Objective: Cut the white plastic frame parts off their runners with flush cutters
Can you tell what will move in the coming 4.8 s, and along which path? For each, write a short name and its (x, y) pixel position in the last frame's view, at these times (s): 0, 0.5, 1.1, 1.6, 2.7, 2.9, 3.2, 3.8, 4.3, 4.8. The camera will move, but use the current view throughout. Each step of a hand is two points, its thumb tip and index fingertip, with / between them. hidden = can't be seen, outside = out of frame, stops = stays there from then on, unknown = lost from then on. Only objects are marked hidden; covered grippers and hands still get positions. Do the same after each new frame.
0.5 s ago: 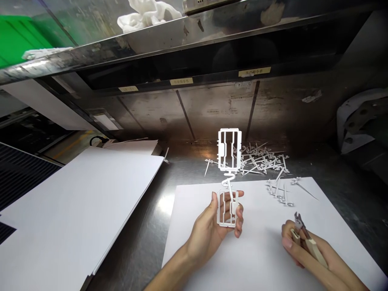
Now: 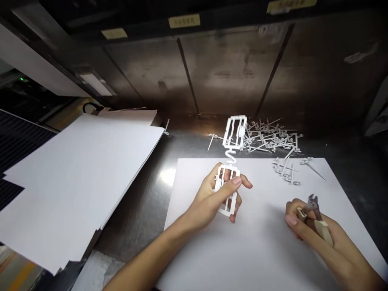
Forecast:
flush cutters with cream handles: (317, 217) (322, 220) (313, 218) hidden (291, 226) (292, 226) (292, 227) (290, 228) (292, 226) (318, 219)
white plastic frame part: (227, 190) (221, 185) (228, 188) (234, 193) (246, 206) (246, 207) (245, 210) (245, 210) (214, 193) (203, 198)
white plastic frame part: (235, 133) (221, 134) (225, 125) (241, 132) (307, 180) (309, 181) (310, 187) (301, 188) (266, 177) (274, 192)
white S-shaped plastic runner: (230, 156) (222, 154) (228, 157) (237, 164) (274, 196) (277, 197) (278, 200) (275, 201) (244, 184) (257, 195)
left hand: (245, 178)/(235, 182) (220, 160)/(241, 164) (220, 165)/(248, 170) (227, 168)/(256, 181) (265, 209)/(265, 225) (267, 214)/(266, 227) (264, 212)/(267, 229) (265, 212)/(269, 229) (229, 198)/(217, 186) (258, 199)/(258, 195)

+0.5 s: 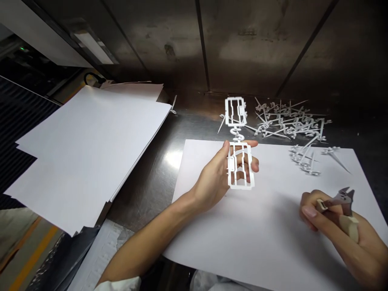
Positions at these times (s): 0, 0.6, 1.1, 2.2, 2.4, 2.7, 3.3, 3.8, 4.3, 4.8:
flush cutters with cream handles: (344, 212) (333, 209) hidden (304, 214) (305, 215) (306, 216) (303, 216) (305, 214) (341, 211) (336, 200)
white plastic frame part: (241, 166) (251, 168) (256, 175) (266, 190) (265, 191) (263, 194) (261, 195) (223, 175) (212, 179) (212, 179)
white plastic frame part: (236, 112) (242, 100) (260, 111) (337, 169) (340, 170) (339, 176) (325, 177) (281, 163) (292, 179) (265, 203)
white S-shaped plastic runner: (237, 134) (244, 137) (254, 145) (291, 184) (295, 184) (295, 188) (290, 188) (255, 169) (271, 181) (257, 167)
left hand: (236, 139)/(259, 146) (236, 145)/(267, 153) (244, 149)/(275, 166) (282, 195)/(280, 212) (284, 201)/(280, 214) (280, 198)/(281, 216) (281, 199)/(282, 215) (238, 182)/(225, 169) (272, 185)/(271, 181) (259, 170)/(271, 174)

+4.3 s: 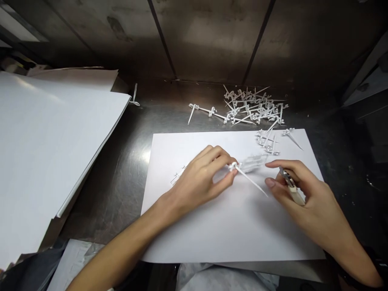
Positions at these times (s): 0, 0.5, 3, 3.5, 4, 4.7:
flush cutters with cream handles: (291, 185) (287, 177) (271, 194) (271, 194) (276, 190) (266, 187)
white plastic frame part: (253, 163) (231, 190) (186, 160) (198, 171) (207, 175) (223, 171)
white S-shaped plastic runner: (236, 167) (223, 156) (190, 124) (202, 134) (221, 144) (239, 154)
left hand: (236, 171)/(237, 168) (225, 159)/(236, 161) (172, 127)/(207, 140) (191, 129)/(228, 145) (218, 145)/(226, 162) (239, 173)/(239, 184)
right hand: (267, 181)/(266, 174) (264, 179)/(264, 187) (252, 196)/(254, 199) (250, 193)/(255, 203) (254, 187)/(266, 201) (252, 186)/(271, 202)

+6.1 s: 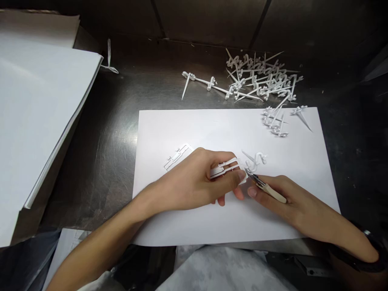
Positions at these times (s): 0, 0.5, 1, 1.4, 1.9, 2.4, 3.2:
flush cutters with cream handles: (264, 185) (265, 186) (264, 186) (264, 186) (272, 174) (255, 183) (257, 183)
white plastic frame part: (227, 169) (228, 170) (228, 168) (228, 168) (220, 148) (208, 128) (184, 148)
white S-shaped plastic runner: (255, 160) (257, 161) (256, 159) (259, 161) (299, 142) stops
left hand: (246, 178)/(243, 191) (241, 183)/(246, 193) (242, 183)/(247, 192) (246, 183)/(249, 192) (231, 121)/(243, 138) (171, 82)/(222, 89) (196, 115)/(187, 145)
right hand: (245, 185)/(246, 202) (245, 186)/(247, 200) (246, 188)/(256, 201) (247, 187)/(254, 199) (253, 173)/(275, 193) (243, 182)/(258, 196) (243, 184)/(256, 195)

